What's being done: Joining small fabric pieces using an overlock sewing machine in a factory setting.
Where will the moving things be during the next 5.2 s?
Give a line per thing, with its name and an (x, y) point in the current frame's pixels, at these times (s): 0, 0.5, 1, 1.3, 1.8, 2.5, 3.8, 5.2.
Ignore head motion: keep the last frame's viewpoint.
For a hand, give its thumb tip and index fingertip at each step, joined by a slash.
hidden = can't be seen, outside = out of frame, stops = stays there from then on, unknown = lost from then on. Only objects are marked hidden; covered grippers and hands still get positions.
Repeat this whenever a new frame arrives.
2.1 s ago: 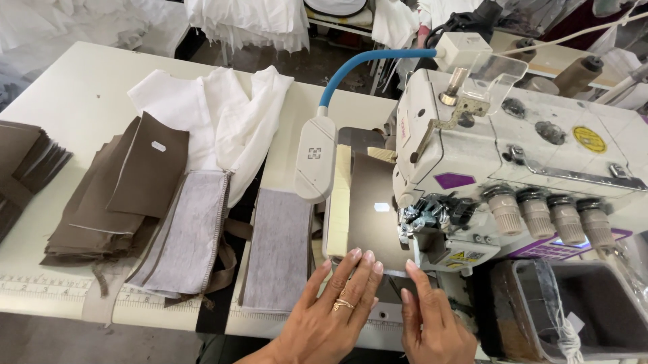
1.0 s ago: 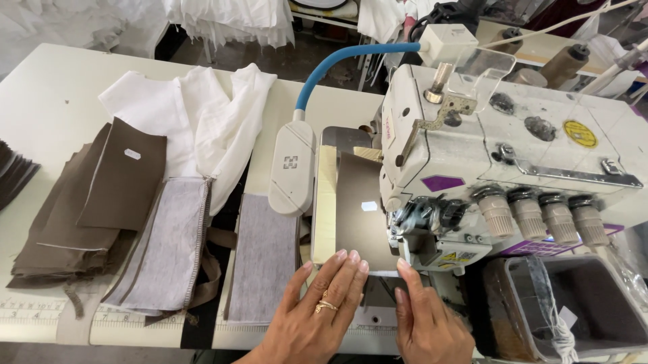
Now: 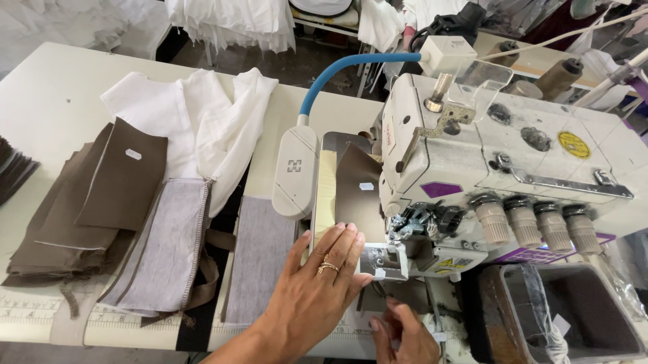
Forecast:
brown fabric piece with grey backing: (358, 194) (355, 181) (361, 150) (360, 117) (341, 165) (334, 213) (327, 318) (163, 241)
left hand: (371, 275)/(361, 239) (370, 251)/(358, 218) (368, 185)/(372, 182) (358, 159)/(364, 155) (311, 189)/(322, 176) (327, 233)/(336, 223) (283, 334)/(292, 303) (241, 320)/(254, 305)
right hand: (375, 318)/(394, 300) (369, 317)/(375, 304) (368, 317)/(369, 304) (368, 314)/(367, 304) (370, 313)/(369, 303) (366, 243)/(375, 232) (403, 316)/(403, 303) unknown

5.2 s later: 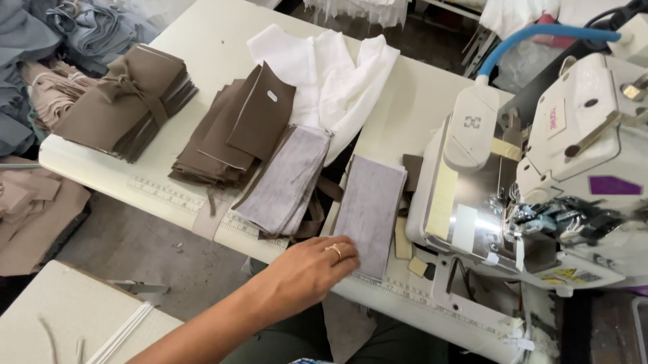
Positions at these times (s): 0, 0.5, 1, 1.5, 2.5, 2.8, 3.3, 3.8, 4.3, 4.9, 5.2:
brown fabric piece with grey backing: (369, 214) (374, 223) (386, 221) (570, 363) (549, 311) (552, 306) (549, 305) (540, 301) (556, 299) (556, 278) (544, 274)
left hand: (343, 270)/(358, 261) (338, 269)/(353, 261) (349, 262)/(362, 257) (492, 323)/(538, 306) (504, 297)/(503, 256) (504, 291)/(502, 252) (497, 288)/(509, 251) (494, 303)/(497, 258) (493, 297)/(498, 255) (494, 275)/(499, 232) (495, 303)/(506, 261)

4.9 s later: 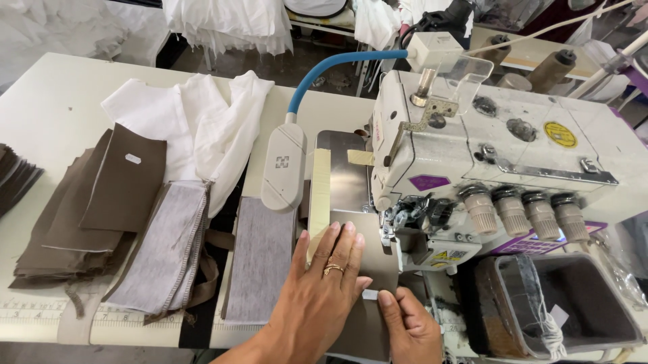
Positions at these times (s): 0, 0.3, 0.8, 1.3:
left hand: (368, 277)/(362, 237) (371, 304)/(366, 264) (365, 309)/(357, 267) (365, 299)/(358, 261)
right hand: (383, 294)/(386, 318) (383, 310)/(377, 316) (384, 326)/(378, 326) (383, 321)/(375, 317)

